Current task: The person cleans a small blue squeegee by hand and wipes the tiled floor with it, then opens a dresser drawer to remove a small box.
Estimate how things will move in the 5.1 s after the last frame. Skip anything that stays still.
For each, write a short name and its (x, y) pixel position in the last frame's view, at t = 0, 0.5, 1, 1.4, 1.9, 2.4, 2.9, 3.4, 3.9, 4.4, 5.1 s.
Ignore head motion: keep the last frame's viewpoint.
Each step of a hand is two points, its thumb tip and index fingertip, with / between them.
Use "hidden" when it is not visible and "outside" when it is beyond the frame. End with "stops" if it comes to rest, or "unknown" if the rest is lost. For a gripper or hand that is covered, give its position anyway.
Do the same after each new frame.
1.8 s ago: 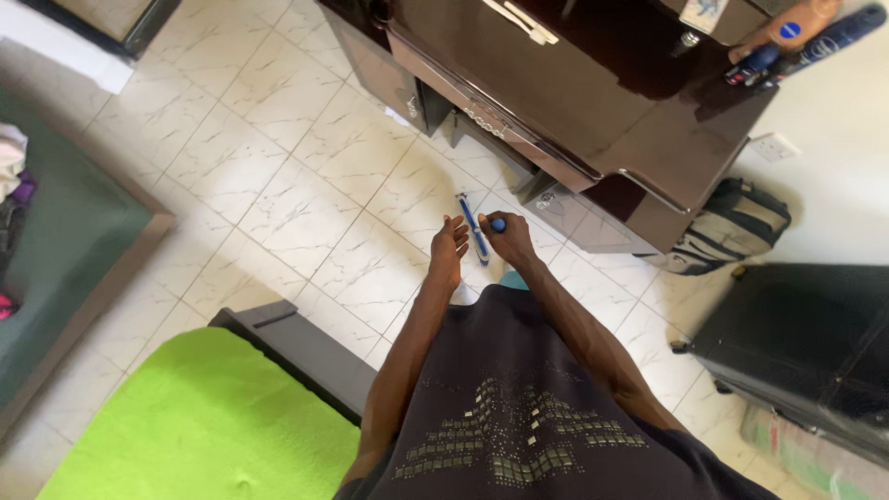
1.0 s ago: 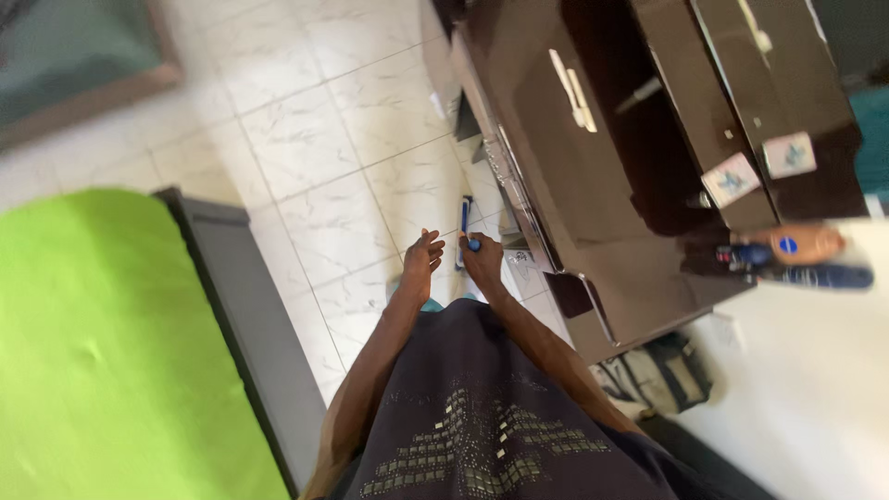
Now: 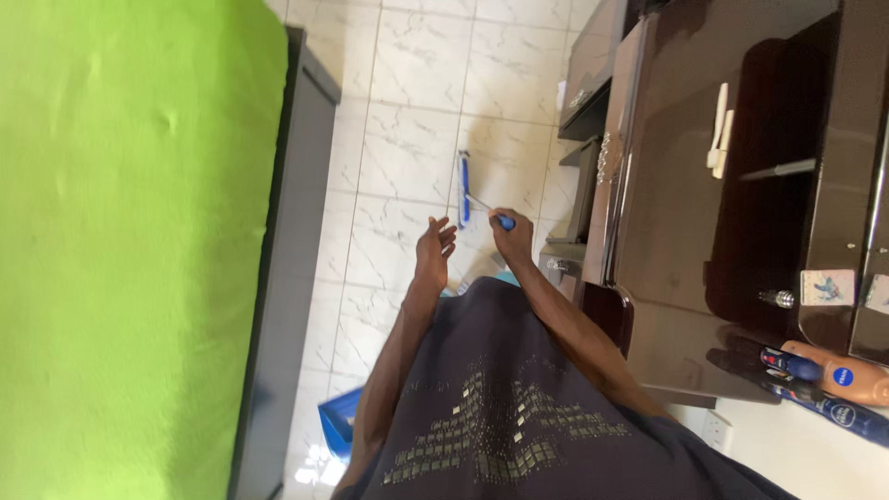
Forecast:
blue broom with a long grey handle: (483, 207) (440, 251) (411, 277) (417, 229) (406, 242) (418, 186) (396, 231) (412, 173) (380, 216) (358, 173) (342, 172)
left hand: (431, 218)/(449, 218) (409, 257)/(426, 252) (390, 271)/(405, 264) (373, 267)/(387, 257) (378, 256)/(390, 248) (381, 244)/(392, 236) (386, 239)/(392, 231) (382, 239)/(392, 230) (361, 233)/(373, 223) (323, 219)/(340, 209) (291, 211)/(310, 202)
right hand: (492, 217)/(492, 213) (447, 255)/(449, 245) (418, 282)/(415, 272) (430, 246)/(425, 239) (417, 243)/(413, 239) (425, 204)/(423, 200) (408, 227)/(403, 224) (419, 186)/(418, 182) (395, 212)/(391, 209) (369, 187)/(366, 184) (352, 188)/(348, 186)

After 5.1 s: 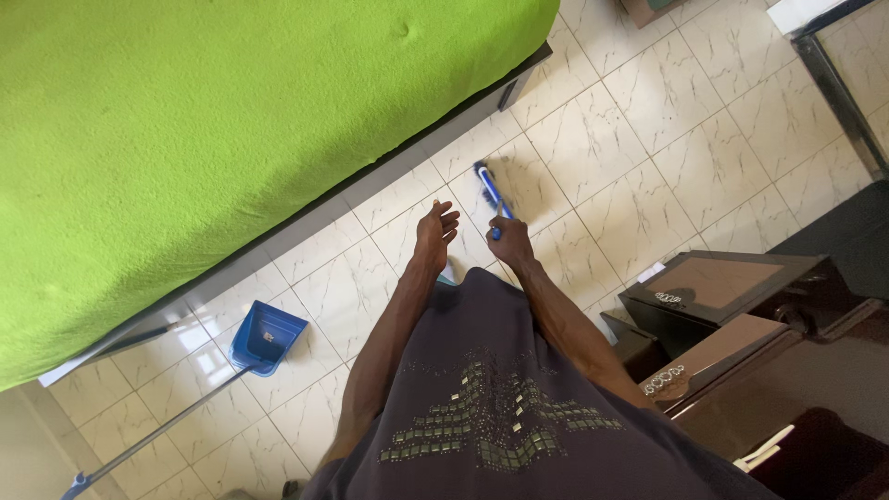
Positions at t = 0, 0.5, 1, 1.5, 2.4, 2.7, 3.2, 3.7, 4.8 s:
blue broom with a long grey handle: (497, 211) (448, 204) (508, 167) (478, 161) (525, 134) (546, 121) (560, 111) (569, 103) (543, 93)
left hand: (436, 203)/(451, 205) (438, 192)/(450, 194) (449, 166)/(459, 171) (465, 149)/(477, 153) (497, 120)/(504, 128) (509, 114)/(515, 122) (516, 106)/(522, 115) (519, 103)/(525, 113) (535, 70)/(541, 86)
right hand: (493, 230)/(490, 224) (460, 218)/(460, 211) (503, 186)/(502, 181) (495, 170)/(493, 165) (538, 139)/(538, 136) (562, 125)/(560, 124) (574, 115)/(573, 114) (572, 106)/(573, 105) (550, 107)/(550, 105)

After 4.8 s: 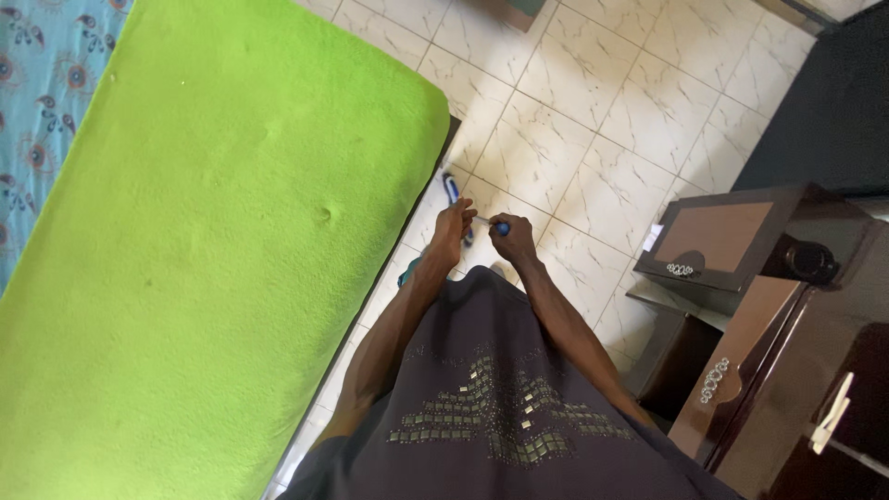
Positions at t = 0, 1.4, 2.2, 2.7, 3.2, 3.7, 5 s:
blue broom with a long grey handle: (478, 217) (497, 223) (492, 283) (508, 301) (531, 299) (540, 261) (538, 203)
left hand: (460, 200)/(472, 202) (468, 183)/(479, 191) (499, 262)/(504, 261) (517, 259)/(519, 268) (550, 216)/(548, 229) (559, 210)/(552, 225) (558, 158)/(558, 177)
right hand: (491, 228)/(490, 223) (496, 230)/(501, 223) (506, 301)/(508, 298) (528, 315)/(528, 314) (546, 292)/(546, 295) (566, 275)/(561, 277) (552, 190)/(553, 193)

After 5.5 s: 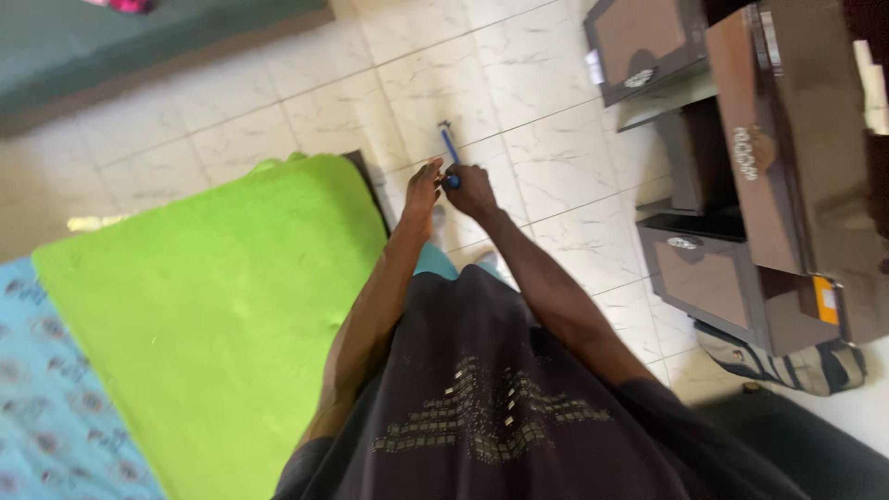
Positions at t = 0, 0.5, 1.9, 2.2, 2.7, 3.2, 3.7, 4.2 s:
blue broom with a long grey handle: (453, 165) (420, 169) (372, 183) stops
left hand: (433, 162)/(442, 162) (382, 179)/(391, 172) (390, 213)/(378, 220) (459, 196)/(460, 193) (563, 200)/(561, 194) (620, 183)/(613, 177) (662, 175)/(641, 171) (667, 189)/(654, 184)
right hand: (445, 181)/(448, 179) (396, 190)/(400, 189) (426, 196)/(424, 192) (498, 197)/(493, 195) (610, 213)/(604, 205) (659, 189)/(652, 184) (686, 192)/(679, 201) (673, 196)/(670, 203)

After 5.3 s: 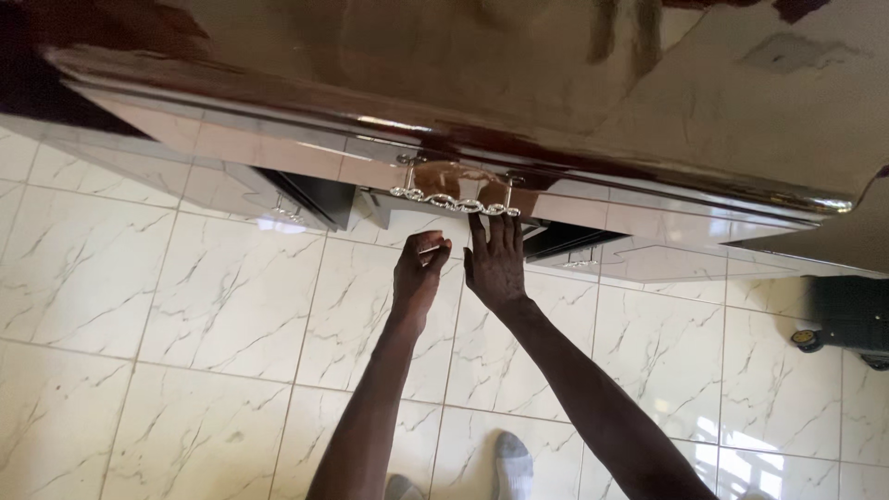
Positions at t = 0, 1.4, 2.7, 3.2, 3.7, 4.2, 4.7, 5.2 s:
small dark brown box-shaped stool: (451, 217) (454, 232) (641, 448) outside stops
left hand: (447, 245)/(439, 236) (432, 231)/(403, 233) (575, 475)/(564, 442) outside/(630, 488) outside unknown
right hand: (467, 249)/(476, 210) (477, 249)/(464, 229) outside/(628, 481) outside/(622, 474) outside outside unknown

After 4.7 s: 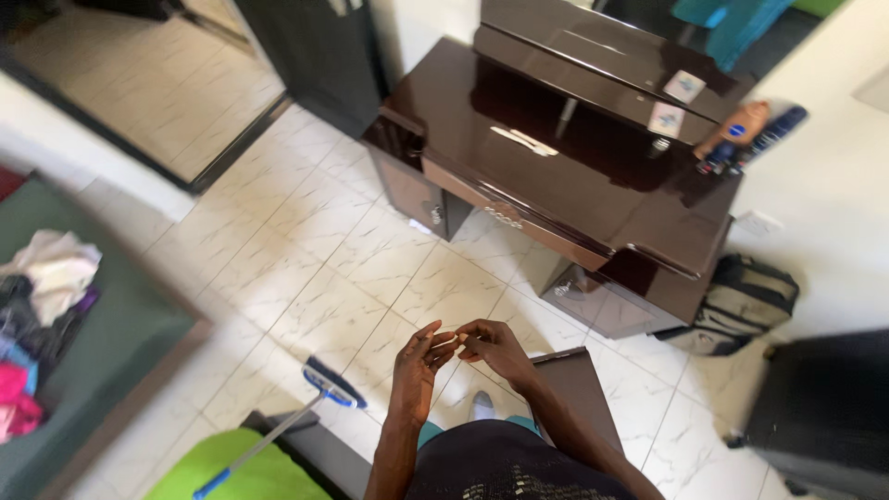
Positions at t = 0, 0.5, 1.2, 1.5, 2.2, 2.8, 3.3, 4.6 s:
blue broom with a long grey handle: (278, 431) (278, 431) (278, 431) (278, 431) (278, 431) (278, 431) (271, 433) (333, 358)
left hand: (428, 335)/(439, 323) (344, 365)/(359, 348) (220, 422)/(232, 401) (174, 461)/(187, 438) outside outside outside/(186, 482) (246, 382)/(268, 368)
right hand: (462, 335)/(457, 337) (385, 352)/(381, 352) (265, 395)/(263, 396) (223, 422)/(221, 424) (167, 499)/(167, 469) outside/(174, 471) (218, 499)/(210, 478) (299, 374)/(304, 366)

